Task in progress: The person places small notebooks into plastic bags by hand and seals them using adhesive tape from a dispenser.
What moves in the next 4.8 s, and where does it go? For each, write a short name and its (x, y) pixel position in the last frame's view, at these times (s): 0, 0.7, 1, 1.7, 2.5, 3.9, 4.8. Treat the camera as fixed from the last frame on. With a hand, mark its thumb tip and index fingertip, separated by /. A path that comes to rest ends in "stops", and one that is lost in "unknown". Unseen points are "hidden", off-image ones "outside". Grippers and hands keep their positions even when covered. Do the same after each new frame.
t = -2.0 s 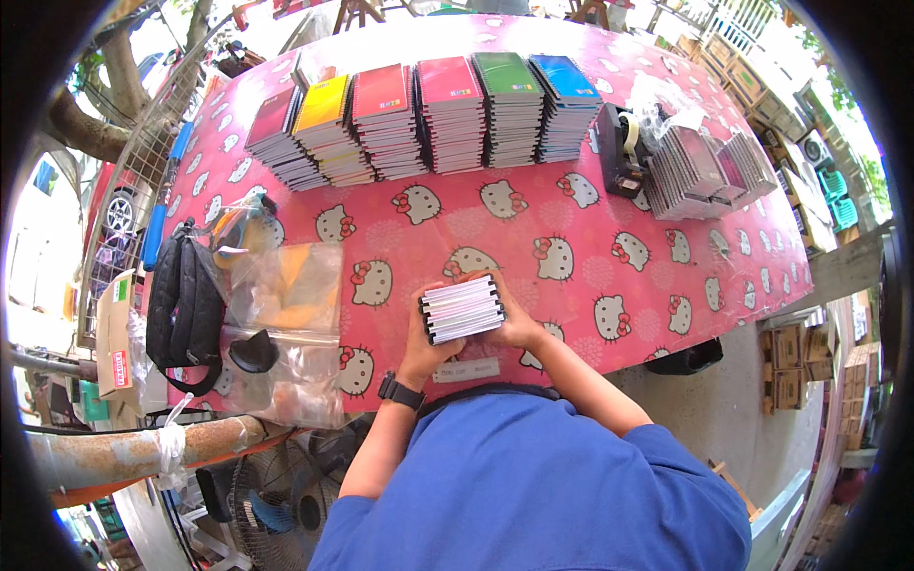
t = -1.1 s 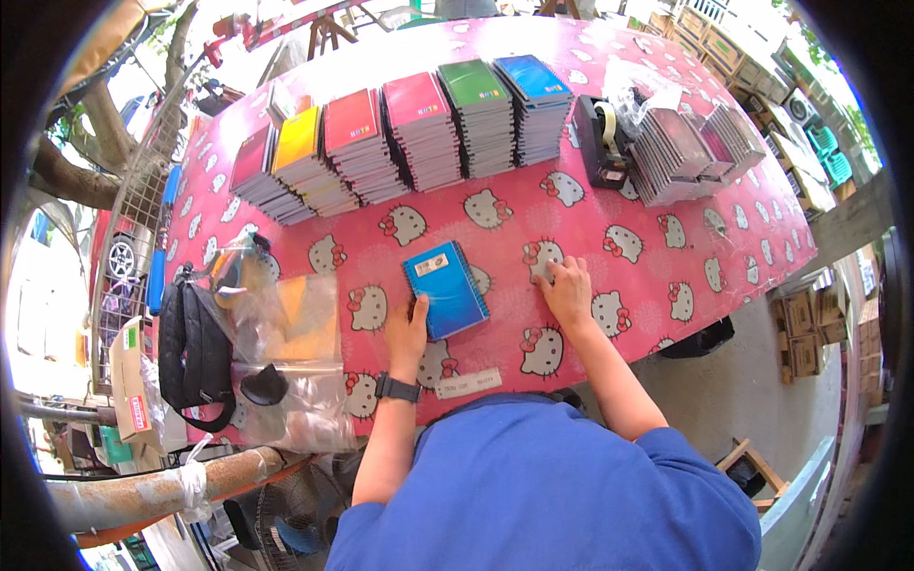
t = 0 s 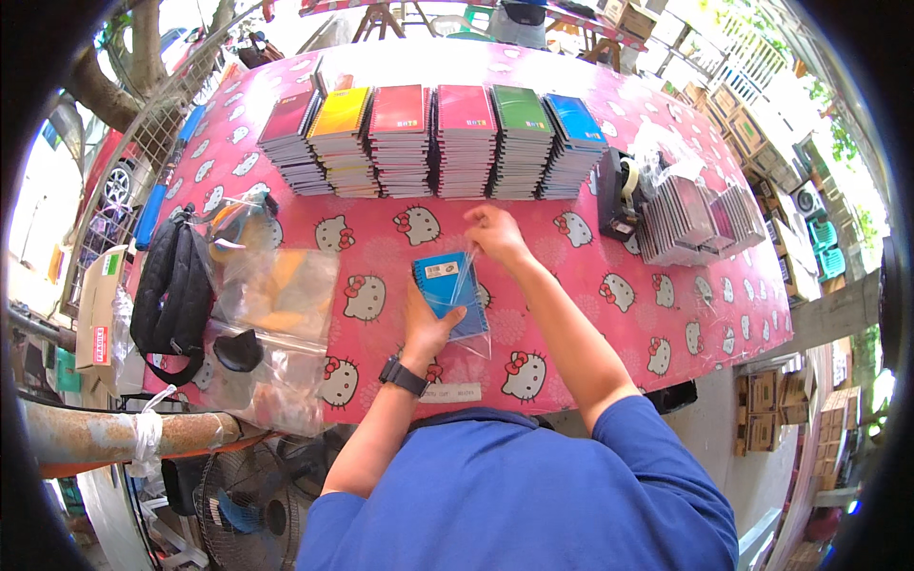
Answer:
stack of small spiral notebooks with blue cover: (448, 294) (455, 303) (460, 301) (460, 305) (470, 304) stops
clear plastic bag: (463, 293) (461, 300) (463, 297) (468, 312) (476, 303) stops
left hand: (464, 308)/(424, 269) (446, 310)/(425, 288) (459, 308)/(435, 282) (452, 305)/(441, 282) (461, 303)/(443, 285) (449, 315)/(450, 284) (480, 327)/(476, 281)
right hand: (460, 227)/(473, 215) (466, 318)/(475, 280) (471, 345)/(497, 279) (480, 312)/(482, 294) (476, 317)/(491, 289) (479, 317)/(470, 307) (466, 344)/(482, 258)

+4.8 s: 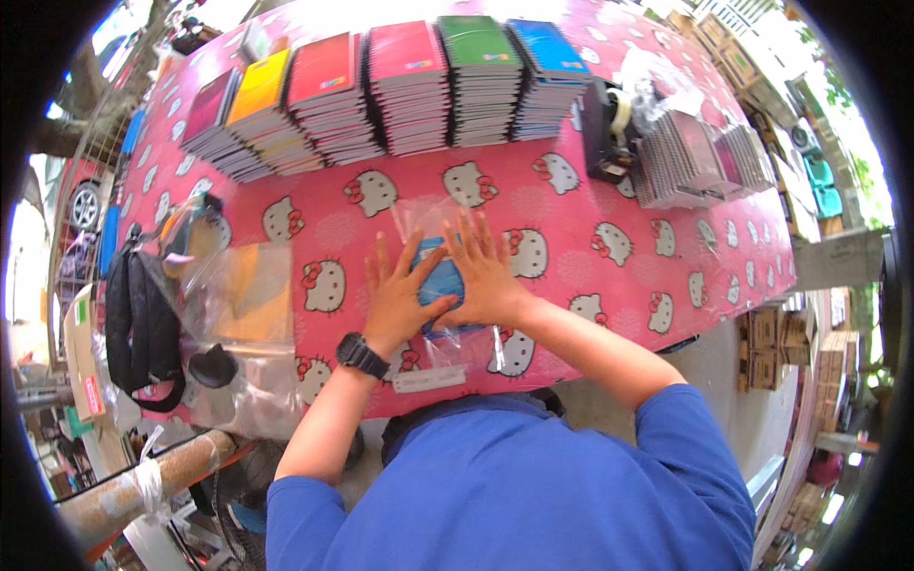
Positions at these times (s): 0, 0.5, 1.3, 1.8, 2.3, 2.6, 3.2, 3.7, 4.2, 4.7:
stack of small spiral notebooks with blue cover: (444, 284) (445, 285) (450, 283) (453, 282) (434, 296) (442, 305) (436, 305) (435, 307) (438, 307) (443, 308)
left hand: (454, 303)/(444, 251) (447, 305)/(435, 252) (449, 301)/(436, 248) (414, 303)/(394, 261) (445, 327)/(403, 267) (447, 342)/(396, 275) (388, 347)/(426, 313) (401, 354)/(439, 323) (395, 352)/(435, 323) (405, 358)/(443, 319)
right hand: (442, 323)/(448, 224) (611, 136)/(611, 146) (478, 243)/(483, 250) (493, 298)/(496, 268) (457, 330)/(460, 265) (483, 333)/(494, 272) (484, 355)/(442, 334) (516, 201)/(515, 194) (619, 148)/(619, 154) (439, 270)/(455, 271)

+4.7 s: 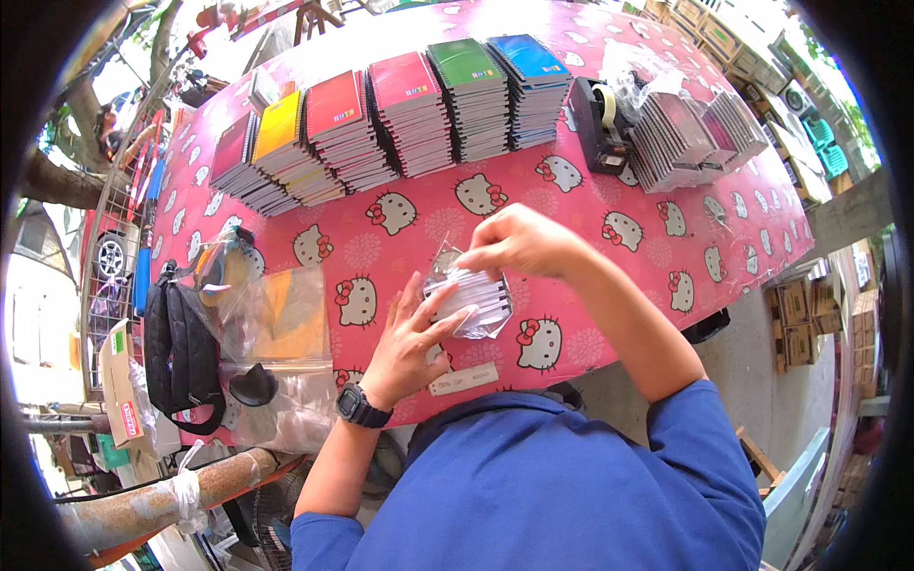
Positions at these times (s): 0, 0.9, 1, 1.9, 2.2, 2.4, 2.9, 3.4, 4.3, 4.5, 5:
stack of small spiral notebooks with blue cover: (470, 300) (465, 300) (465, 301) (466, 303) (455, 315) (459, 313) (458, 307) (461, 304) (469, 299) (468, 297) (469, 255)
clear plastic bag: (467, 293) (464, 295) (465, 296) (466, 300) (455, 314) (459, 313) (458, 307) (461, 304) (470, 299) (468, 297) (468, 255)
left hand: (439, 355)/(472, 312) (480, 333)/(453, 265) (481, 334)/(462, 271) (469, 330)/(440, 288) (482, 359)/(466, 311) (482, 355)/(470, 310) (479, 353)/(470, 305) (480, 353)/(473, 302) (494, 346)/(493, 278) (490, 350)/(490, 283) (466, 295)/(414, 235)
right hand: (462, 263)/(478, 265) (477, 289)/(477, 275) (478, 294)/(480, 279) (455, 281)/(467, 282) (595, 147)/(601, 140) (618, 133)/(622, 146) (597, 150)/(594, 157) (614, 175)/(614, 183) (461, 295)/(491, 257) (465, 277)/(494, 252) (522, 285)/(516, 262)

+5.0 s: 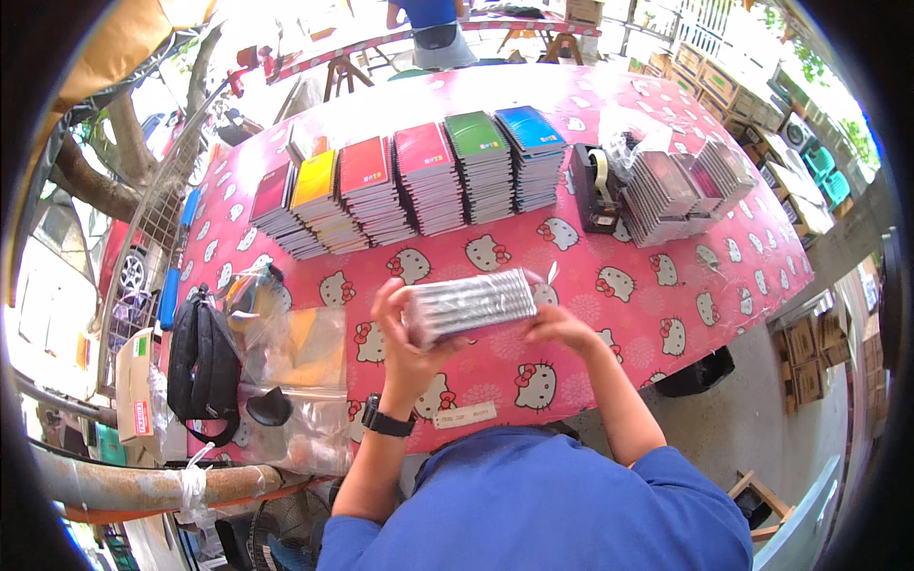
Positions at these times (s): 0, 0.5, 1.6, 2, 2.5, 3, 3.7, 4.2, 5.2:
stack of small spiral notebooks with blue cover: (470, 304) (472, 344) (470, 339) (473, 344) (474, 340) (475, 339) (469, 341) stops
clear plastic bag: (470, 304) (472, 339) (470, 331) (472, 337) (474, 333) (472, 334) (469, 339) stops
left hand: (466, 337)/(423, 282) (447, 341)/(410, 293) (477, 404)/(480, 353) (470, 405)/(480, 357) (466, 403)/(480, 355) (460, 408)/(475, 352) (444, 322)/(439, 306) (466, 374)/(461, 341) (490, 390)/(474, 345)
right hand: (518, 334)/(515, 314) (498, 338)/(486, 289) (519, 393)/(476, 367) (610, 192)/(615, 203) (585, 228)/(584, 235) (465, 346)/(488, 317) (476, 334)/(471, 305) (485, 390)/(468, 349) (481, 320)/(480, 315)

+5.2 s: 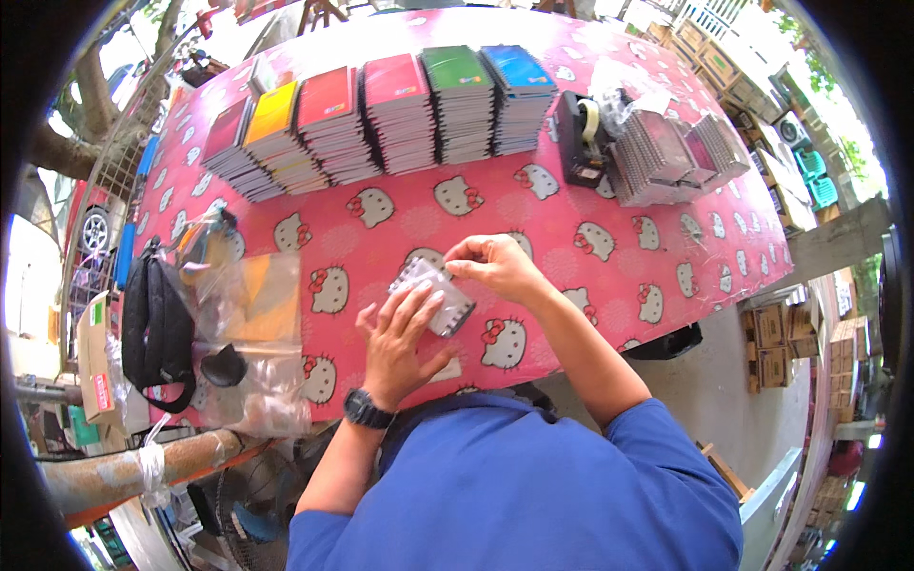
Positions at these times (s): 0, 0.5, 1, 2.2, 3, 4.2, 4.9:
stack of small spiral notebooks with blue cover: (433, 297) (427, 302) (433, 298) (507, 257) (659, 139) (651, 140) (651, 140)
clear plastic bag: (433, 297) (427, 302) (433, 298) (507, 257) (659, 139) (651, 140) (651, 140)
clear plastic bag: hidden hidden hidden hidden hidden (369, 262) (435, 291)
left hand: (456, 347)/(440, 297) (454, 354)/(439, 300) (451, 359)/(441, 300) (522, 237)/(461, 186) (382, 336)/(377, 327) (336, 301)/(339, 291) (348, 286)/(329, 274)
right hand: (449, 269)/(448, 263) (589, 140)/(595, 144) (472, 196)/(474, 208) (501, 322)/(535, 237) (672, 143)/(678, 127) (396, 255)/(374, 260) (487, 231)/(491, 252)

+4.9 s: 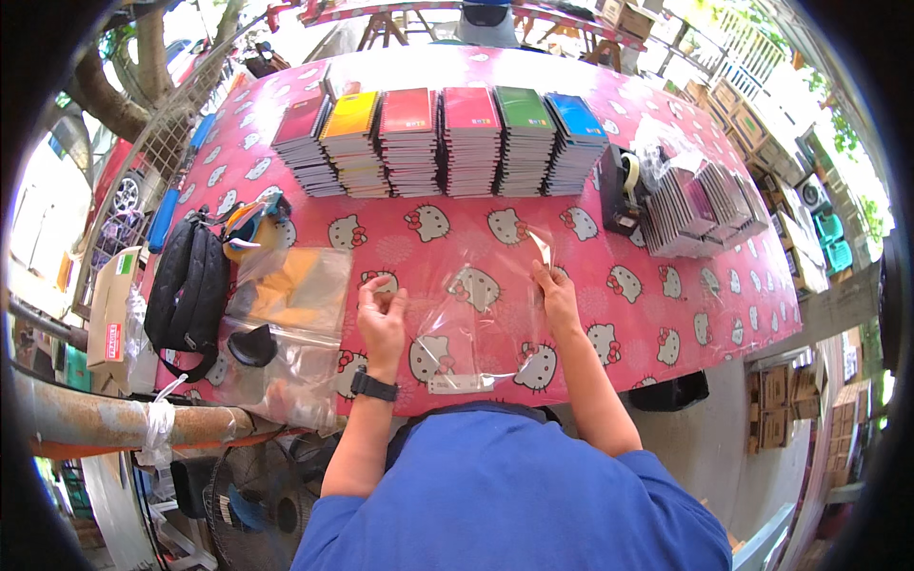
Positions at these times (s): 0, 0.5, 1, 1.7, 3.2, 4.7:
clear plastic bag: (478, 311) (502, 323) (495, 324) (477, 317) stops
purple spiral notebook: (300, 120) (300, 120) (300, 120) (279, 159) (455, 307) (471, 318)
yellow spiral notebook: (350, 114) (350, 114) (350, 114) hidden (484, 323) (497, 324)
left hand: (403, 290)/(386, 276) (479, 317)/(473, 289) (468, 314)/(465, 288) (356, 264)/(318, 238) (463, 313)/(452, 306) (472, 316)/(465, 309)
right hand: (536, 262)/(536, 281) (558, 270)/(572, 271) (440, 220)/(435, 202) (294, 134)/(288, 132) (407, 144)/(409, 133) (292, 76)/(298, 59)

